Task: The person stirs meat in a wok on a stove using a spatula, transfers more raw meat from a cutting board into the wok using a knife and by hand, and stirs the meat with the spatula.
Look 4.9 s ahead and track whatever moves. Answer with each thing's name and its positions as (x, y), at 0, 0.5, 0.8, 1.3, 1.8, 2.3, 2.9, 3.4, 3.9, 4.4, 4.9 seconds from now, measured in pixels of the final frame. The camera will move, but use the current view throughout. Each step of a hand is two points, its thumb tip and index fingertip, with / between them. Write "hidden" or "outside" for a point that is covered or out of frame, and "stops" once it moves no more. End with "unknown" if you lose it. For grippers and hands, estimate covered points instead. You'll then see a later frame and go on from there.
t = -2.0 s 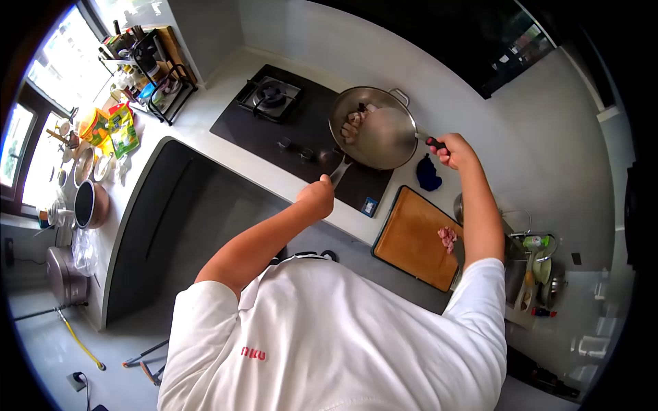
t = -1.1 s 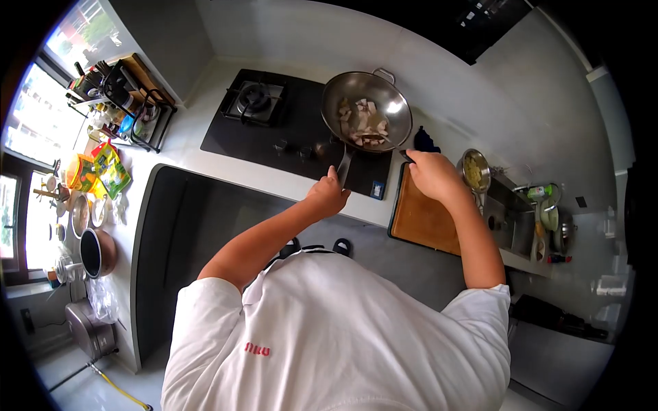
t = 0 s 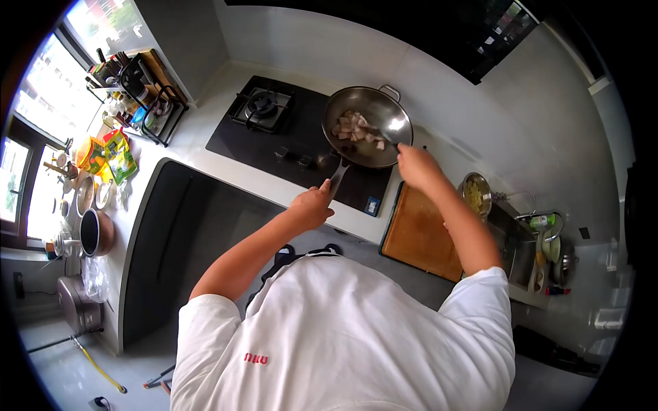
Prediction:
metal spatula with black and red handle: (382, 137) (407, 151) (401, 126) (368, 119) (391, 115) (374, 138) (397, 145) (410, 125) (398, 129) (377, 135) (386, 113)
pale meat pieces: (356, 129) (360, 126) (352, 121) (341, 125) (355, 125) (355, 138) (360, 127) (355, 123) (343, 127) (351, 117) (355, 122)
right hand: (402, 157)/(402, 151) (431, 163)/(428, 155) (429, 132)/(428, 133) (391, 132)/(392, 129) (407, 123)/(411, 127) (397, 153)/(396, 147) (421, 158)/(416, 149) (432, 126)/(433, 133) (427, 125)/(428, 131) (394, 146)/(393, 151) (406, 130)/(405, 126)

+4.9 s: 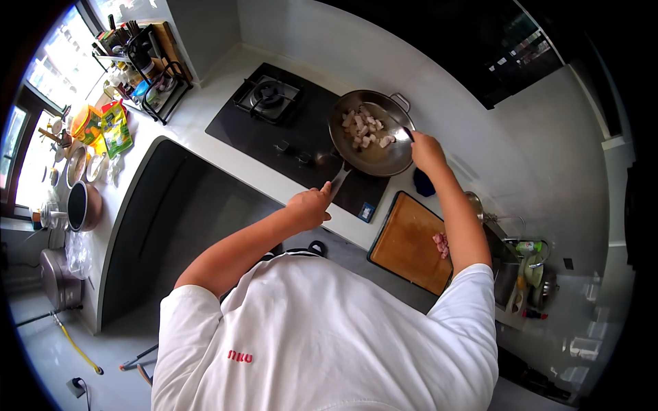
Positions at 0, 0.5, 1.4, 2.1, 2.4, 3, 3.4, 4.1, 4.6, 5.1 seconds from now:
metal spatula with black and red handle: (397, 123) (388, 148) (397, 119) (409, 130) (386, 115) (379, 147) (390, 142) (395, 156) (404, 132) (405, 164)
pale meat pieces: (364, 127) (365, 130) (358, 122) (361, 129) (359, 128) (368, 135) (361, 132) (369, 132) (376, 135) (377, 151)
right hand: (414, 144)/(413, 139) (412, 174)/(407, 159) (421, 128)/(420, 125) (432, 134)/(433, 135) (405, 129)/(400, 121) (407, 173)/(403, 160) (410, 167)/(404, 151) (428, 173)/(414, 163) (429, 158)/(419, 140) (437, 192)/(426, 174)

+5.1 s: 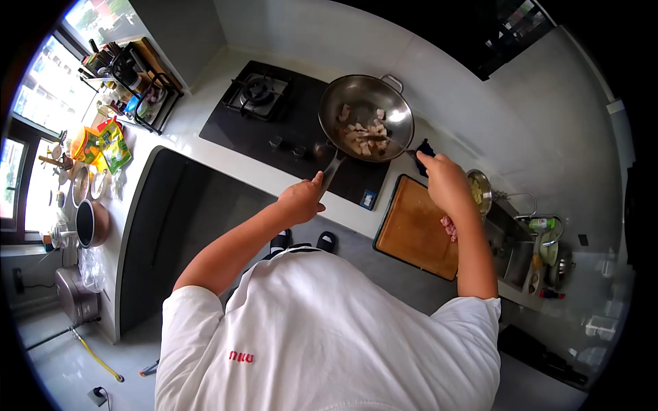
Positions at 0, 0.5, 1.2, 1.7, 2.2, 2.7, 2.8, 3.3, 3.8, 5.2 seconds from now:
metal spatula with black and red handle: (397, 146) (393, 151) (397, 139) (416, 129) (404, 128) (380, 121) (384, 117) (379, 117) (381, 119) (392, 132)
pale meat pieces: (365, 135) (365, 127) (362, 122) (356, 113) (342, 115) (347, 104) (351, 107) (351, 118) (354, 119) (361, 123)
right hand: (434, 173)/(421, 154) (429, 173)/(416, 159) (434, 159)/(417, 144) (445, 123)/(443, 120) (432, 123)/(431, 121) (404, 130)/(401, 130) (408, 130)/(409, 127) (409, 141)/(401, 129) (417, 140)/(404, 126) (415, 176)/(409, 154)

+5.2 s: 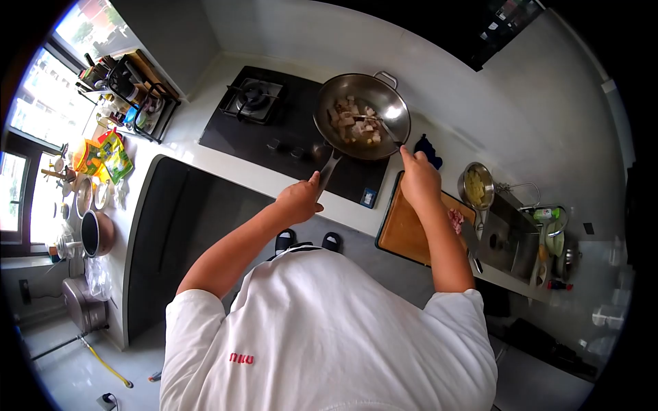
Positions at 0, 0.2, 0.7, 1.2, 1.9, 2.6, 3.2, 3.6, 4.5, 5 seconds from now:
metal spatula with black and red handle: (386, 128) (383, 132) (386, 140) (382, 137) (384, 130) (373, 141) (393, 142) (394, 132) (394, 128) (378, 127)
right hand: (411, 171)/(405, 150) (411, 172)/(403, 152) (415, 175)/(404, 154) (410, 175)/(401, 154) (412, 169)/(404, 146) (395, 181)/(387, 159) (421, 173)/(411, 159) (409, 162)/(408, 145) (409, 166)/(407, 145) (402, 168)/(393, 144)

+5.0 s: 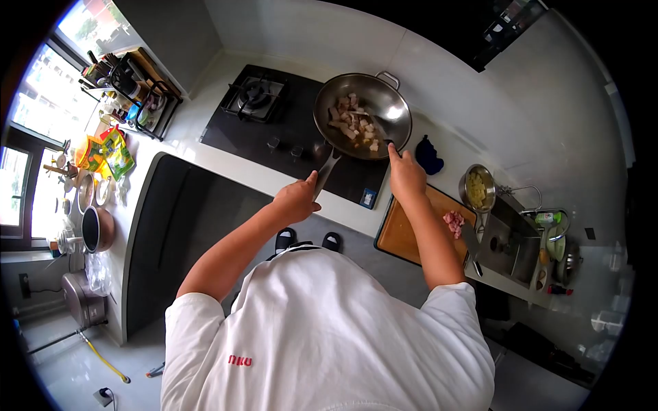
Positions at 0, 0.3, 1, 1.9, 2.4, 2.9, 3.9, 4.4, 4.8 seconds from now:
metal spatula with black and red handle: (377, 127) (375, 121) (380, 129) (363, 145) (399, 126) (399, 137) (366, 115) (384, 142) (377, 132)
pale meat pieces: (354, 121) (354, 121) (353, 127) (357, 121) (352, 119) (337, 114) (334, 129) (340, 121) (339, 117)
right hand: (401, 168)/(393, 145) (398, 157)/(391, 140) (405, 163)/(397, 142) (387, 181)/(380, 163) (429, 126)/(427, 130) (431, 128)/(432, 133) (406, 126)/(394, 115) (423, 157)/(410, 144) (415, 134)/(404, 129)

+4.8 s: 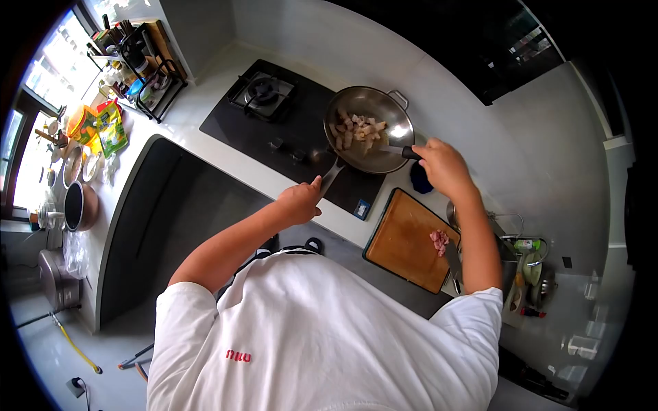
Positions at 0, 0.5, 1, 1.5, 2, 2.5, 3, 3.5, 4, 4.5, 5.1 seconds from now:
metal spatula with black and red handle: (391, 150) (390, 131) (391, 153) (392, 149) (381, 151) (378, 158) (396, 160) (408, 171) (409, 132) (408, 157) (376, 124)
pale meat pieces: (357, 129) (361, 125) (369, 127) (366, 128) (365, 135) (369, 136) (371, 137) (372, 136) (359, 131) (350, 133) (350, 115)
right hand: (426, 158)/(416, 151) (414, 152)/(412, 141) (402, 183)/(404, 172) (410, 174)/(411, 161) (394, 174)/(396, 162) (391, 186)/(392, 174) (412, 188)/(414, 176) (426, 194)/(428, 181) (435, 134)/(434, 141) (437, 152)/(440, 158) (396, 146)/(390, 133)

